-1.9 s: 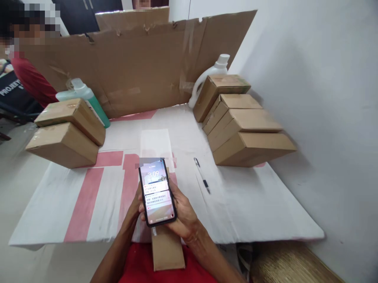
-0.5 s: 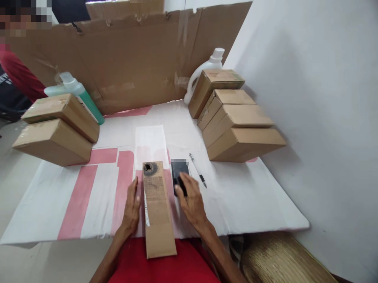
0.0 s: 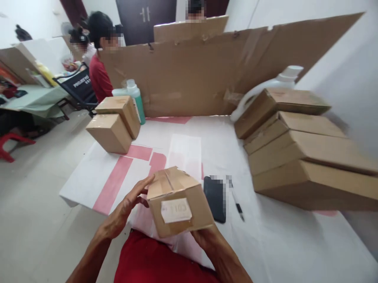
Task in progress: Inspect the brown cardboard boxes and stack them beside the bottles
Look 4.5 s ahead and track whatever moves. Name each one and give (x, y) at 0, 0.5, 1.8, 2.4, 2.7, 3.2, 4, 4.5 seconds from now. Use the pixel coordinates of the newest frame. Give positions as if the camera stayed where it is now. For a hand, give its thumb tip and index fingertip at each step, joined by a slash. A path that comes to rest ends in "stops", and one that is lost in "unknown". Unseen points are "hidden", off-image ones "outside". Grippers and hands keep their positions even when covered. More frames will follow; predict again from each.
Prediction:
long cardboard box with white label: (177, 203) (119, 162) hidden (100, 140) stops
flat cardboard box with circled hole: (313, 187) (313, 187) (313, 187) (215, 160) (168, 159) (174, 155) (178, 189) (178, 197)
left hand: (132, 198)/(151, 178) (109, 179)/(115, 166) (199, 181)/(189, 161) (209, 204)/(195, 173) (173, 203)/(166, 181) (183, 178)/(182, 151) (167, 158)/(168, 156) (169, 175)/(165, 167)
right hand: (191, 183)/(169, 183) (143, 159)/(136, 166) outside (242, 180)/(236, 167) (185, 161)/(182, 155) (202, 162)/(183, 168) (205, 159)/(208, 178) (225, 181)/(219, 190)

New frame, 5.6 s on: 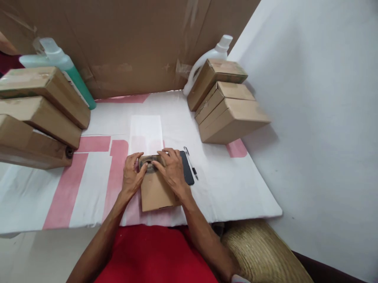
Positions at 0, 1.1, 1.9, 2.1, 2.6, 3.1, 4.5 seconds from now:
black smartphone: (187, 168) (187, 168) (187, 168) (187, 168) (187, 168) (187, 168) (149, 186)
clear pen with black grip: (191, 164) (190, 161) (165, 162) (167, 159) (180, 148) (197, 164) (196, 171)
left hand: (145, 163)/(143, 154) (149, 167)/(144, 152) (152, 179)/(140, 156) stops
right hand: (156, 158)/(155, 153) (193, 167)/(192, 167) (151, 163)/(150, 162) (153, 164)/(152, 164) (167, 151)/(166, 154) (198, 172)/(199, 174) (156, 172)/(137, 181)

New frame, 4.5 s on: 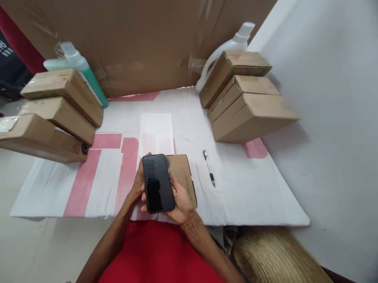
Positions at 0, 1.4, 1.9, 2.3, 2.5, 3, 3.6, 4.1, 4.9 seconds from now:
black smartphone: (158, 183) hidden (194, 168) stops
flat cardboard box with circled hole: hidden (173, 180) (173, 182) (171, 182) (161, 186) (71, 179) (10, 169) (33, 168) (33, 168)
cardboard box with blackened corner hole: (253, 118) (253, 118) (253, 118) (253, 118) (253, 118) (253, 118) (253, 118) (253, 118) (154, 134)

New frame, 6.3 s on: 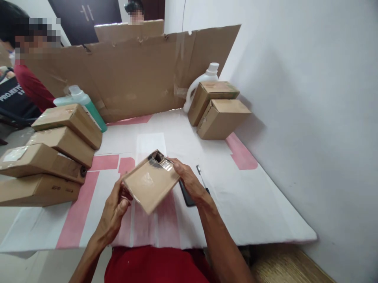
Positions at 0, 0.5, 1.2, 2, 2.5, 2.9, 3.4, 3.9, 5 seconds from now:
black smartphone: (187, 194) (187, 194) (187, 194) (187, 194) (187, 194) (187, 194) (187, 194) (187, 194) (185, 185)
clear pen with black grip: (203, 180) (203, 180) (203, 180) (201, 183) (200, 185) (215, 167) (192, 178) (208, 168) (198, 179)
cardboard box with blackened corner hole: (151, 182) (152, 222) (155, 240) (157, 220) (158, 220) (161, 220) (164, 221) (160, 222) (154, 223)
left hand: (128, 198)/(130, 179) (134, 198)/(135, 174) (141, 201)/(145, 189) (149, 207)/(141, 172) (148, 206)/(142, 175) (150, 207)/(143, 176) (150, 208)/(143, 177) (148, 207)/(141, 178) (146, 205)/(139, 178)
right hand: (171, 162)/(160, 159) (156, 191)/(147, 180) (149, 200)/(150, 200) (200, 190)/(206, 197) (205, 198)/(207, 201) (200, 173)/(203, 174) (166, 183)/(163, 185) (185, 164)/(182, 165) (181, 190)/(190, 187)

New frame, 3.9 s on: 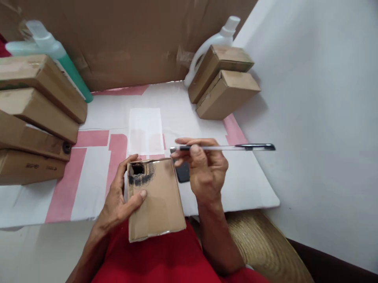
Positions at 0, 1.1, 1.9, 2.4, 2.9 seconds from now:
black smartphone: (183, 171) (180, 163) (152, 200) (158, 200) (170, 191)
clear pen with black grip: (223, 148) (200, 157) stops
cardboard box with blackened corner hole: (155, 199) (155, 204) hidden hidden (137, 213)
right hand: (193, 142)/(189, 144) (176, 167)/(184, 165) (169, 178)/(134, 190) (178, 178)/(135, 194) (193, 172)/(148, 185)

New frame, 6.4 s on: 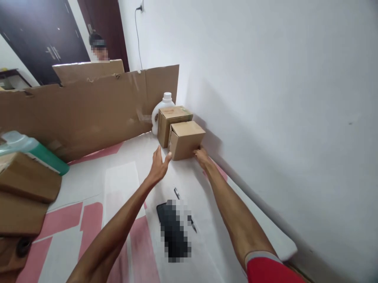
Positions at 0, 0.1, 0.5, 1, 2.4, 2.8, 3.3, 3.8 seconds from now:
small taped cardboard box: hidden (186, 141) (148, 168) (114, 201) (113, 213) (103, 253) outside outside
left hand: (170, 153)/(160, 146) (177, 147)/(167, 141) (150, 208)/(133, 184) (80, 246)/(72, 227) (108, 251)/(92, 221) (77, 255)/(79, 226) (84, 266)/(95, 240) (121, 228)/(120, 226)

